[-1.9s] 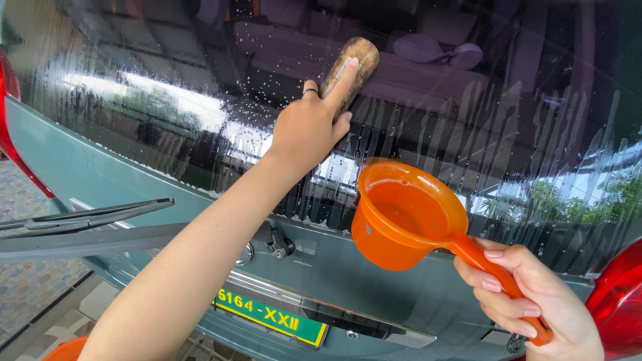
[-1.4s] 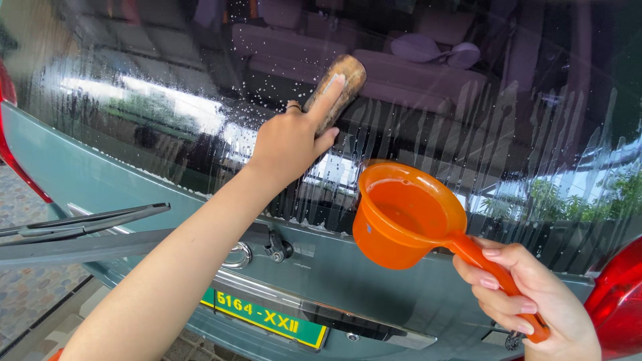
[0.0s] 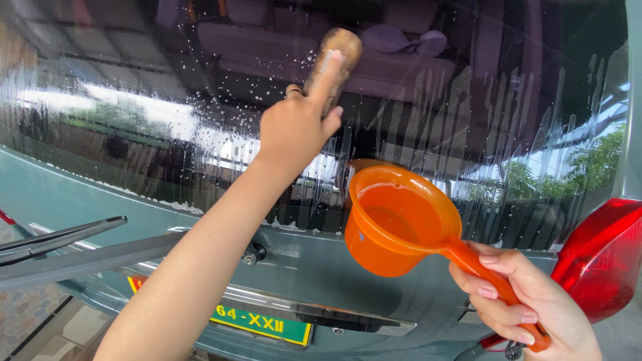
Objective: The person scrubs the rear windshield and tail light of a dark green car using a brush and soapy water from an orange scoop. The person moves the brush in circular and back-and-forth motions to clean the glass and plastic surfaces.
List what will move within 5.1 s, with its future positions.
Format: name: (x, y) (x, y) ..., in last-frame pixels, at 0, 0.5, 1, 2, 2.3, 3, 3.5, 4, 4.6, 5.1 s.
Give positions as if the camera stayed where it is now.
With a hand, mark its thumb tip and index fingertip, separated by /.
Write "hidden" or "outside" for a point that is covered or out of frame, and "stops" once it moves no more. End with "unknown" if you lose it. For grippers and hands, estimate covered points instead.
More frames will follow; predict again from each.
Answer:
wooden scrub brush: (331, 70) (392, 158) (403, 191) (418, 84) (402, 100) (447, 64) (421, 83) (458, 48) (446, 100) (490, 65)
orange plastic water scoop: (409, 225) (411, 225) (417, 225) (455, 228) (459, 229) (480, 231) (491, 233) (505, 230) stops
left hand: (339, 115)/(336, 55) (372, 167)/(393, 140) (396, 187)/(403, 177) (402, 118)/(413, 63) (389, 133)/(401, 80) (435, 101)/(446, 43) (406, 118)/(420, 63) (444, 91)/(456, 31) (433, 135)/(450, 79) (473, 103)/(493, 43)
right hand: (484, 251)/(455, 262) (480, 252)/(472, 272) (487, 250)/(482, 274) (542, 266)/(518, 284) (545, 264)/(539, 298) (570, 275)/(567, 304) (581, 275)/(579, 302) (598, 277)/(589, 299) (594, 281)/(569, 292) (593, 278)/(575, 296)

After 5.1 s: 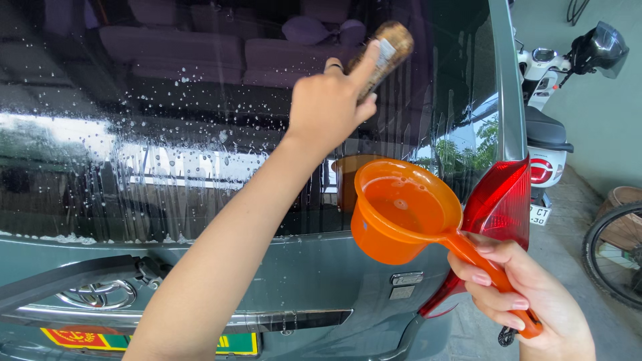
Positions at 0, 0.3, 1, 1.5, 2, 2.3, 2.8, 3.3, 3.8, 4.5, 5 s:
wooden scrub brush: (377, 62) (390, 100) (385, 53) (398, 117) (373, 45) (420, 78) (403, 57) (448, 96) (420, 49) (440, 78) (448, 13)
orange plastic water scoop: (412, 216) (417, 216) (431, 217) (435, 213) (438, 217) (443, 218) (454, 220) (464, 222) (471, 224) (479, 225) (483, 227)
left hand: (370, 98)/(375, 42) (378, 132)/(394, 81) (379, 91)/(385, 35) (384, 145)/(402, 98) (368, 83)/(372, 25) (406, 109)/(420, 57) (396, 92)/(407, 38) (436, 125)/(455, 74) (411, 86)/(419, 29) (427, 112)/(445, 59) (439, 47)/outside
right hand: (480, 243)/(470, 261) (489, 245)/(475, 263) (507, 251)/(497, 270) (510, 246)/(499, 265) (512, 247)/(509, 270) (518, 252)/(498, 261) (535, 257)/(500, 254) (548, 260)/(510, 257) (554, 261)/(528, 269) (564, 264)/(525, 262) (570, 268)/(532, 266)

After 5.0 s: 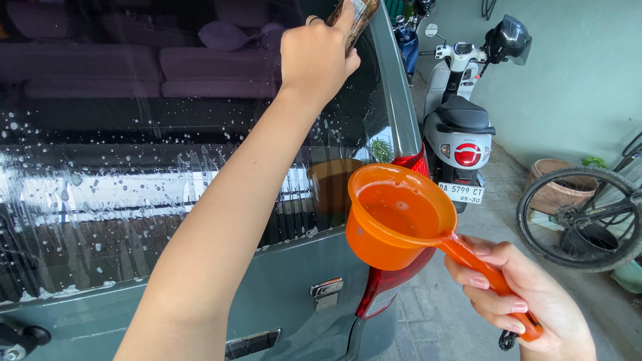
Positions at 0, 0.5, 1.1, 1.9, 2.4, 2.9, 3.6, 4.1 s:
wooden scrub brush: (352, 18) (370, 85) (351, 40) (342, 98) (328, 81) (320, 91) (358, 127) (373, 198)
orange plastic water scoop: (406, 221) (406, 220) (409, 225) (403, 227) (397, 228) (396, 226) (393, 223) (388, 221)
left hand: (350, 51)/(347, 0) (362, 114)/(371, 65) (349, 75)/(348, 23) (333, 128)/(342, 78) (320, 116)/(326, 63) (310, 122)/(322, 70) (344, 144)/(360, 115) (371, 186)/(375, 180)
right hand: (480, 249)/(451, 251) (479, 249)/(449, 252) (484, 258)/(451, 258) (477, 259)/(442, 253) (473, 258)/(441, 259) (472, 261)/(439, 258) (465, 254)/(452, 273) (467, 245)/(462, 268)

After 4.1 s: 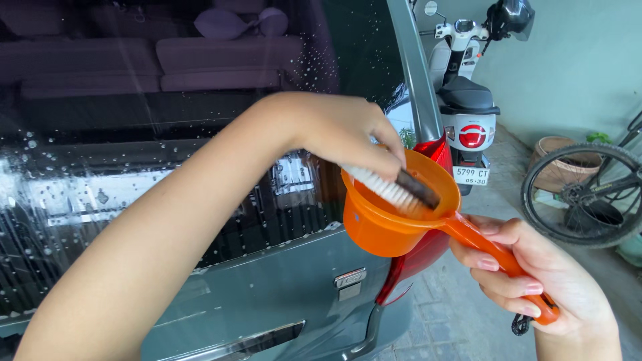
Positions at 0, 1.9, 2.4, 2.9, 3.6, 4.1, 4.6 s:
wooden scrub brush: (391, 183) hidden hidden outside (318, 37) hidden hidden
orange plastic water scoop: (404, 207) (390, 139) (383, 132) (381, 158) (393, 192) stops
right hand: (486, 227)/(482, 250) (482, 149)/(496, 181) (474, 137)/(484, 169) (475, 172)/(481, 200) (479, 201)/(487, 236) (489, 202)/(493, 234) (490, 205)/(497, 238)

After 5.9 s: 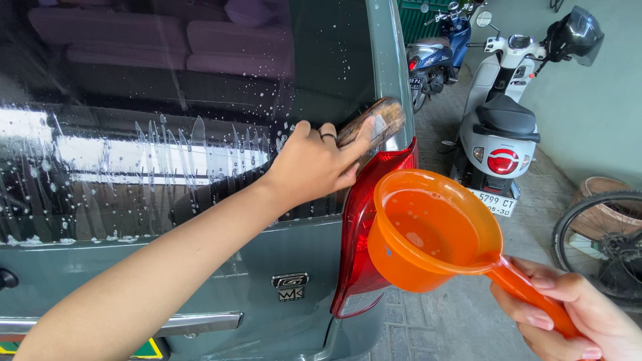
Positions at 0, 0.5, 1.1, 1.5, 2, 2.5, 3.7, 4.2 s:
wooden scrub brush: (364, 133) (409, 74) (373, 156) (371, 92) (374, 168) (335, 121) (304, 157) (353, 146)
orange plastic water scoop: (440, 234) (451, 240) (445, 240) (439, 240) (439, 242) (434, 241) (420, 241) (421, 241)
left hand: (353, 163)/(368, 119) (391, 112)/(408, 63) (357, 184)/(377, 146) (360, 129)/(373, 79) (359, 196)/(378, 157) (324, 159)/(335, 109) (292, 191)/(306, 148) (338, 180)/(352, 138)
right hand: (536, 284)/(484, 269) (544, 291)/(494, 276) (537, 289)/(490, 277) (528, 288)/(484, 278) (524, 288)/(483, 284) (516, 286)/(475, 284) (500, 287)/(458, 277) (502, 291)/(460, 279)

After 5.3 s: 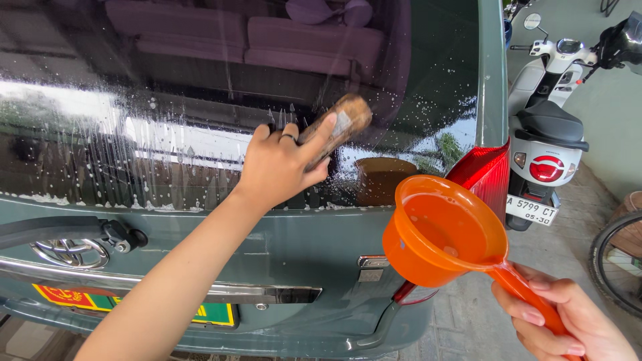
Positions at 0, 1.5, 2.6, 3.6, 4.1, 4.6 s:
wooden scrub brush: (333, 129) (311, 105) (278, 152) (328, 184) (274, 166) (290, 127)
orange plastic water scoop: (450, 235) (425, 220) (421, 221) (407, 221) stops
left hand: (325, 162)/(333, 117) (311, 140)/(309, 92) (277, 177)/(278, 137) (319, 211)/(335, 178) (273, 190)/(275, 154) (293, 157)/(288, 116)
right hand: (533, 283)/(490, 274) (509, 255)/(505, 293) (501, 258)/(482, 283) (482, 257)/(480, 289) (482, 262)/(447, 253) (484, 255)/(453, 252)

